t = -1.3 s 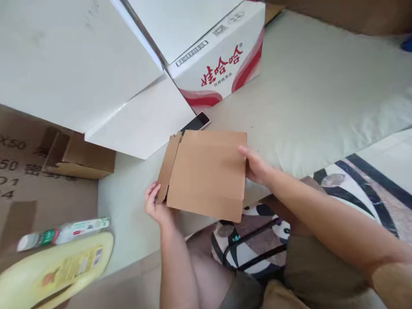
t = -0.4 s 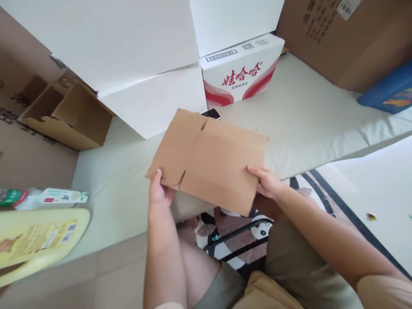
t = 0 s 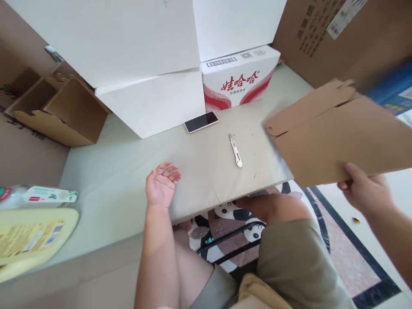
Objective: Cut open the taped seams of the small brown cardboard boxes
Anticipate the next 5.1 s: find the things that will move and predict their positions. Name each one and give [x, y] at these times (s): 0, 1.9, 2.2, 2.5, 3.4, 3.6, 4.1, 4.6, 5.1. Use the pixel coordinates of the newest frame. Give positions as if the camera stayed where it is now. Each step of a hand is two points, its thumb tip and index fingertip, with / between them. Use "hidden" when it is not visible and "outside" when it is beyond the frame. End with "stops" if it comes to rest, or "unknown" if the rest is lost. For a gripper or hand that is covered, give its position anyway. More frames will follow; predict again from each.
small brown cardboard box: hidden [82, 114] [32, 123] outside [205, 149] [211, 145] [211, 144] [212, 147] [199, 143]
left hand: [154, 169]/[168, 164] [126, 184]/[130, 195] [128, 185]/[131, 194] [119, 196]/[116, 207] [172, 166]/[180, 160] [173, 158]/[180, 153] [183, 159]/[168, 146] [183, 159]/[171, 145] [154, 164]/[158, 157]
right hand: [340, 162]/[350, 169] [90, 113]/[85, 111] unknown

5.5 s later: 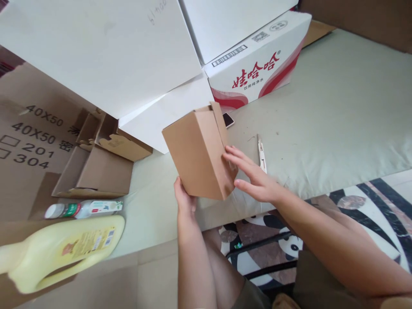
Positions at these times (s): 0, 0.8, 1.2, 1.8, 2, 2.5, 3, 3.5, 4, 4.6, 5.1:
small brown cardboard box: [201, 153] [215, 154] [215, 154] [216, 155] [215, 155] [215, 155] [214, 155] [215, 154] stops
left hand: [179, 175]/[190, 172] [205, 176]/[212, 189] [204, 176]/[210, 193] [205, 178]/[212, 189] stops
right hand: [232, 183]/[224, 153] [235, 178]/[221, 169] [235, 177]/[222, 169] [235, 178]/[222, 170] [235, 178]/[223, 170] [235, 177]/[224, 169] stops

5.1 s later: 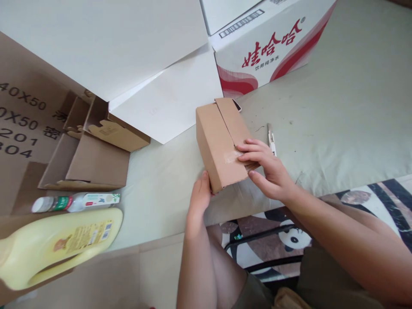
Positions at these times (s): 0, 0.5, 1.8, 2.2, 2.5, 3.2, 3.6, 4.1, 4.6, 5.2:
small brown cardboard box: [224, 144] [224, 144] [222, 144] [225, 144] [224, 143] [223, 141] [219, 140] [213, 142] [221, 142] [215, 142]
white utility knife: [272, 141] [272, 141] [272, 141] [272, 141] [272, 141] [272, 141] [272, 141] [270, 143] [308, 149] [263, 191]
left hand: [208, 171]/[215, 175] [208, 172]/[216, 178] [208, 172]/[215, 180] [206, 170]/[216, 182] [206, 170]/[215, 183] [217, 191]/[213, 167] [215, 184]/[213, 176] [209, 182]/[206, 173] [233, 185]/[230, 177] [231, 182]/[227, 175]
right hand: [248, 172]/[236, 161] [248, 172]/[236, 161] [248, 172]/[237, 161] [249, 172]/[239, 160] [251, 170]/[239, 159] [250, 166]/[235, 162] [253, 159]/[240, 155] [268, 151]/[263, 135] [275, 147]/[284, 135] [242, 177]/[236, 170]

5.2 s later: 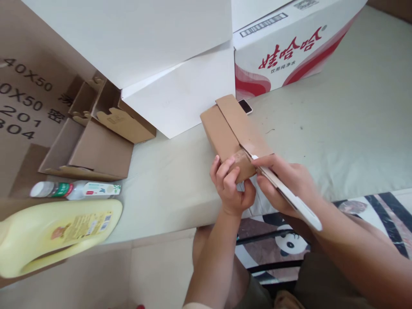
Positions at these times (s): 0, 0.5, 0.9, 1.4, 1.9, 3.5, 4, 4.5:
small brown cardboard box: [232, 137] [238, 135] [225, 140] [198, 145] [192, 140] [230, 144] [238, 167] [220, 173]
white utility knife: [283, 189] [274, 197] [358, 206] [284, 164] [295, 162] [280, 152] stops
left hand: [244, 179]/[243, 172] [240, 178]/[239, 172] [223, 177]/[218, 169] [174, 170]/[175, 167] [182, 168]/[180, 166] unknown
right hand: [258, 175]/[252, 167] [250, 181]/[256, 190] [289, 189]/[297, 204] [266, 155]/[257, 154] [284, 151]/[266, 150] [277, 151]/[275, 160] [299, 147]/[302, 161] [289, 140]/[283, 145]

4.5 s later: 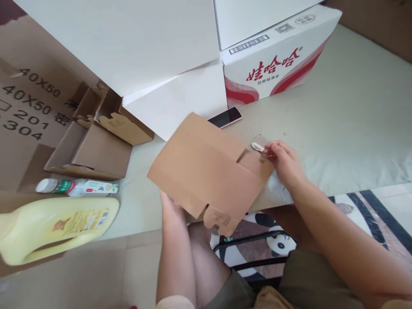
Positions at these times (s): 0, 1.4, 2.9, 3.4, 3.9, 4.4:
small brown cardboard box: [122, 123] [122, 123] [233, 182] [230, 169] [231, 160] [229, 163]
left hand: [169, 167]/[178, 167] [170, 172]/[180, 174] [158, 198]/[166, 176] [185, 166]/[182, 159] [206, 165]/[198, 157] [189, 172]/[199, 166]

